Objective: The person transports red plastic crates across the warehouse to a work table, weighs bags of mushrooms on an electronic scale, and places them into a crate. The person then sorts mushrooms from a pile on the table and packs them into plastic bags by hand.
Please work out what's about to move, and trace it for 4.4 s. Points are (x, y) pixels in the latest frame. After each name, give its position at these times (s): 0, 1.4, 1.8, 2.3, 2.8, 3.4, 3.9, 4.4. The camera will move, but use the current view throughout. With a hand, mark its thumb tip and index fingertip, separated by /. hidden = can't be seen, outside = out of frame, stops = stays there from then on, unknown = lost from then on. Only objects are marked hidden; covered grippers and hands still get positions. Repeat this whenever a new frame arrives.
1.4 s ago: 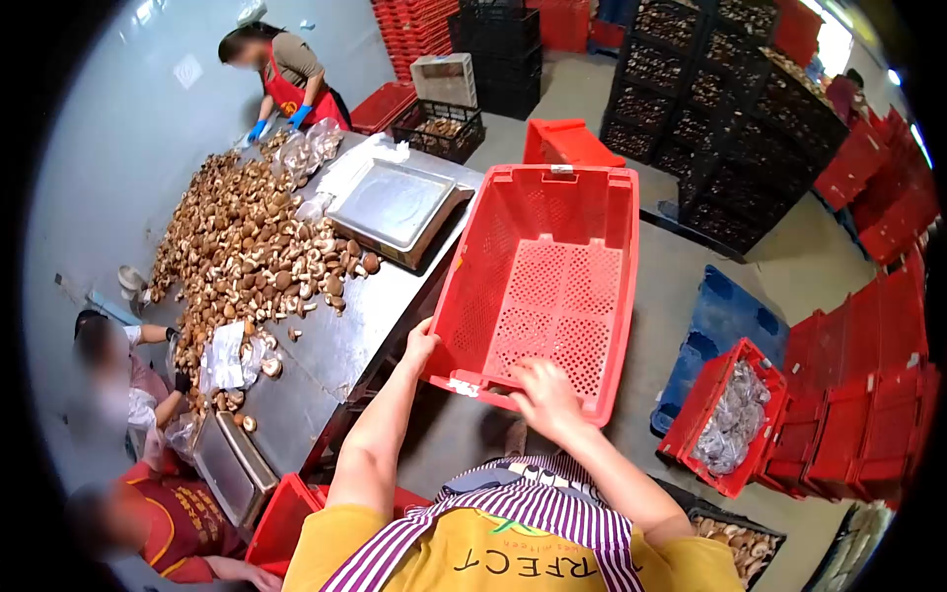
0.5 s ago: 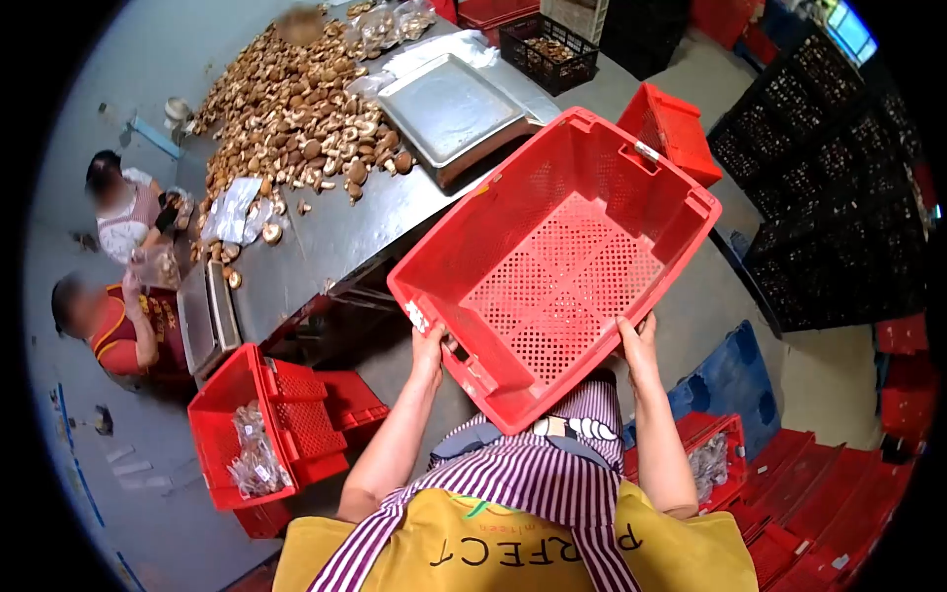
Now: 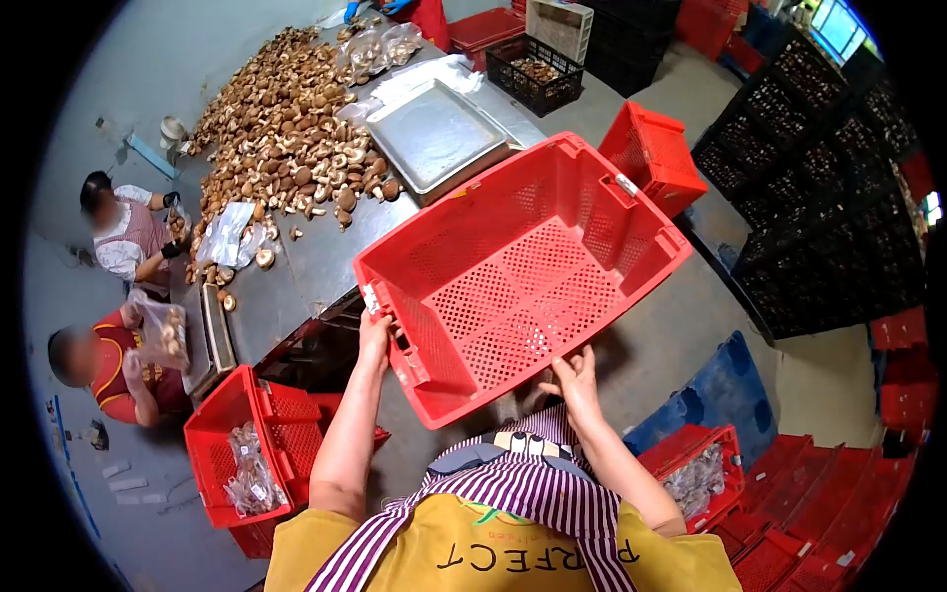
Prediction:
large red perforated crate: (518, 278) (521, 260) (517, 259) (520, 268) (523, 272) (517, 267) (513, 275) (515, 282)
bright red plastic crate: (653, 157) (653, 157) (653, 157) (658, 148) (655, 154) (658, 130) (647, 96) hidden
left hand: (390, 317)/(387, 303) (643, 256)/(633, 247) (659, 226)/(645, 221) (658, 214)/(646, 220) (657, 216)/(647, 223) (658, 210)/(647, 218) (634, 204)/(624, 212) (624, 211)/(623, 229)
right hand: (559, 357)/(584, 342) (705, 250)/(697, 244) (693, 194)/(689, 198) (642, 146)/(642, 149) (633, 137)/(633, 150) (687, 112)/(680, 118) (629, 68)/(627, 76) (483, 41)/(484, 43)

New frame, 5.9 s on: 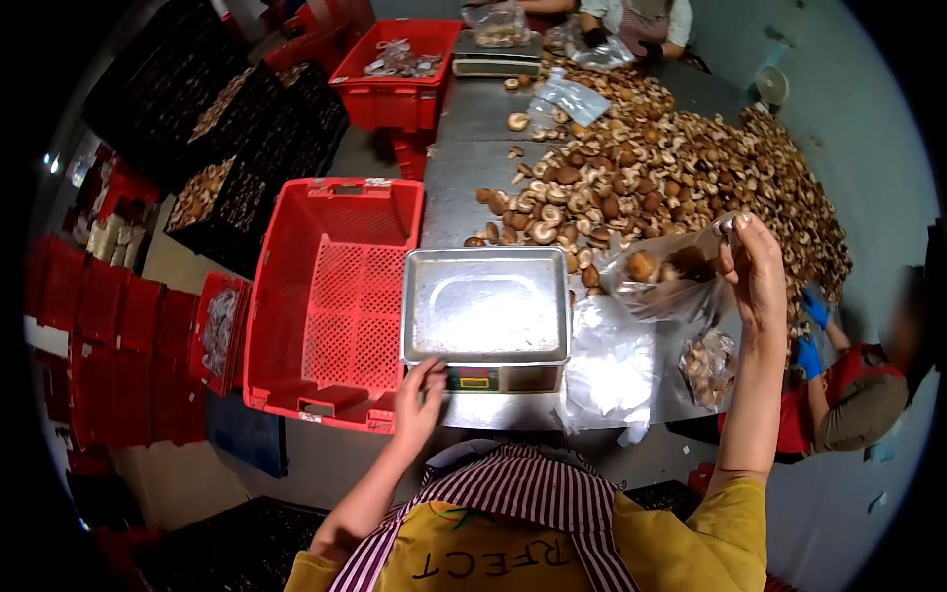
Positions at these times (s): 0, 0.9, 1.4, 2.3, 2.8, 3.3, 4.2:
clear bag of mushrooms: (663, 277) (475, 303) (464, 309) (505, 298) (493, 305) stops
left hand: (439, 383)/(435, 359) (416, 315)/(415, 295) (398, 307)/(397, 288) (497, 317)/(500, 302) (442, 315)/(444, 301) (443, 319)/(443, 309) (444, 326)/(449, 311)
right hand: (742, 218)/(732, 229) (609, 279)/(602, 272) (499, 295)/(498, 273) (574, 265)/(557, 264) (514, 299)/(518, 280) (531, 300)/(524, 289) (650, 254)/(644, 254)

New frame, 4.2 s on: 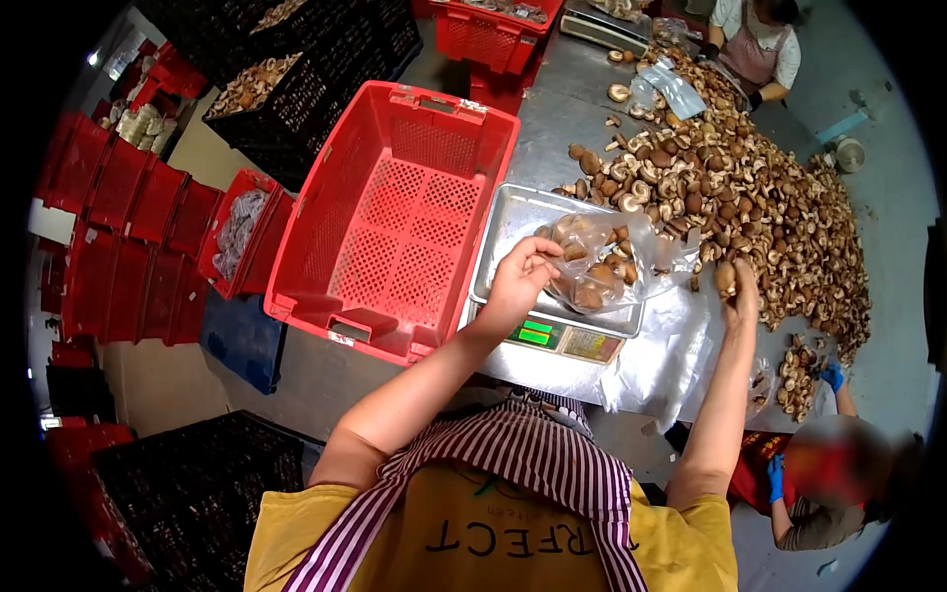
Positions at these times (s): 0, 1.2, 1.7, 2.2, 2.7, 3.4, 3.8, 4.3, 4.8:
clear bag of mushrooms: (595, 263) (592, 267) (586, 263) (595, 273) (591, 271) (624, 260) (614, 261) (599, 265) (578, 264)
brown mushroom: hidden hidden (615, 268) (658, 269) hidden hidden hidden hidden hidden
left hand: (549, 268)/(559, 253) (560, 297)/(552, 294) (567, 298)/(563, 290) (574, 276)/(572, 265) (551, 256)/(552, 245) (610, 228)/(617, 232) (579, 235)/(589, 235) (546, 260)/(564, 241) (553, 264)/(562, 248)
right hand: (742, 258)/(734, 256) (638, 319)/(638, 312) (606, 292)/(611, 265) (670, 265)/(665, 244) (692, 289)/(711, 271) (695, 251)/(684, 253) (689, 277)/(679, 272) (676, 283)/(682, 265) (603, 246)/(597, 236)

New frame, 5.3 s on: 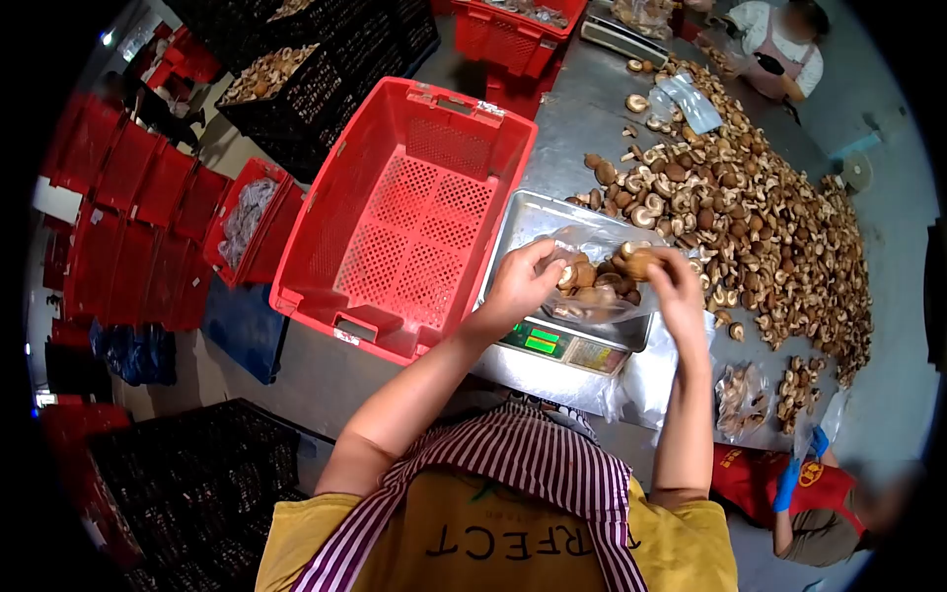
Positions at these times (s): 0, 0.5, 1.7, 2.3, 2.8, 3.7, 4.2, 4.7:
clear bag of mushrooms: (595, 278) (596, 278) (541, 274) (566, 276) (566, 292) (407, 291) (415, 302) (417, 303)
left hand: (560, 264)/(563, 259) (570, 260)/(563, 246) (626, 269)/(628, 272) (553, 229)/(550, 238) (597, 267)/(600, 271) (386, 261)/(402, 248) (405, 307)/(409, 309) (420, 269)/(423, 267)
right hand: (651, 266)/(652, 252) (672, 279)/(703, 269) (640, 243)/(613, 234) (601, 319)/(604, 318) (619, 267)/(610, 278) (515, 307)/(507, 281) (716, 388)/(718, 382) (760, 413)/(764, 415)

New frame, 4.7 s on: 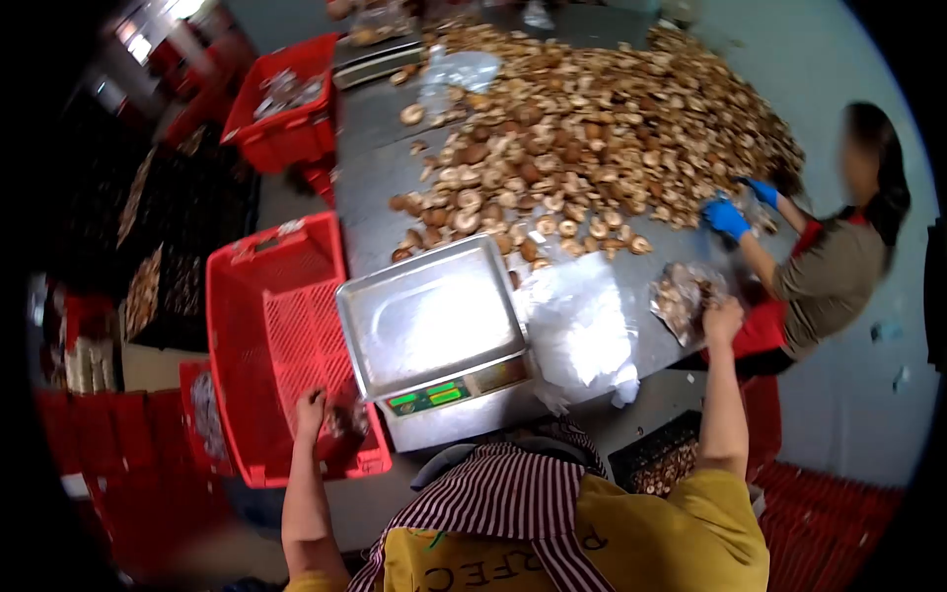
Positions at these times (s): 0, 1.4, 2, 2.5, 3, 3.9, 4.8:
clear bag of mushrooms: (687, 300) (410, 343) (421, 330) (422, 333) (426, 331) (428, 325) (409, 336)
left hand: (322, 394)/(324, 390) (346, 363)/(351, 354) (371, 360)/(378, 357) (368, 364)/(366, 332) (381, 361)/(379, 331) (382, 357)/(379, 329) (364, 363)/(364, 341)
right hand: (714, 302)/(721, 299) (509, 327)/(495, 309) (462, 332)/(459, 311) (426, 356)/(414, 337) (419, 314)/(424, 305) (430, 295)/(438, 308) (552, 233)/(556, 213)

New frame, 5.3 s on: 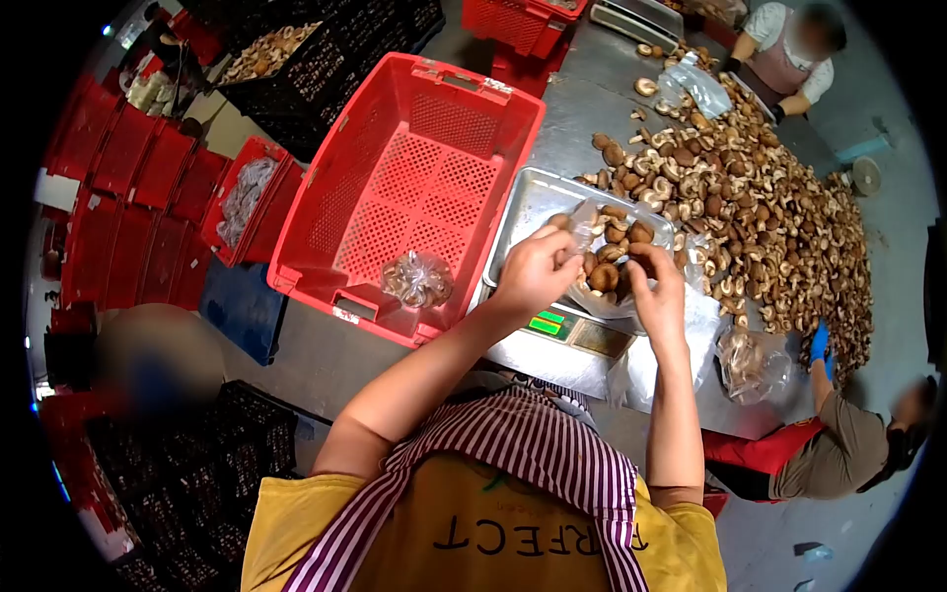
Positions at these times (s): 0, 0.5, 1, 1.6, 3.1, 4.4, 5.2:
clear bag of mushrooms: (610, 258) (601, 255) (606, 251) (620, 254) (588, 262) (471, 204) (431, 247)
left hand: (577, 260)/(569, 255) (557, 258)/(550, 261) (567, 259)/(563, 259) (593, 240)/(582, 237) (572, 210)/(579, 223) (446, 175)/(453, 176) (412, 264)/(420, 262)
right hand: (637, 265)/(639, 250) (598, 259)/(604, 245) (602, 240)/(607, 238) (664, 276)/(701, 254) (637, 249)/(623, 252) (704, 231)/(699, 214) (778, 375)/(789, 383)

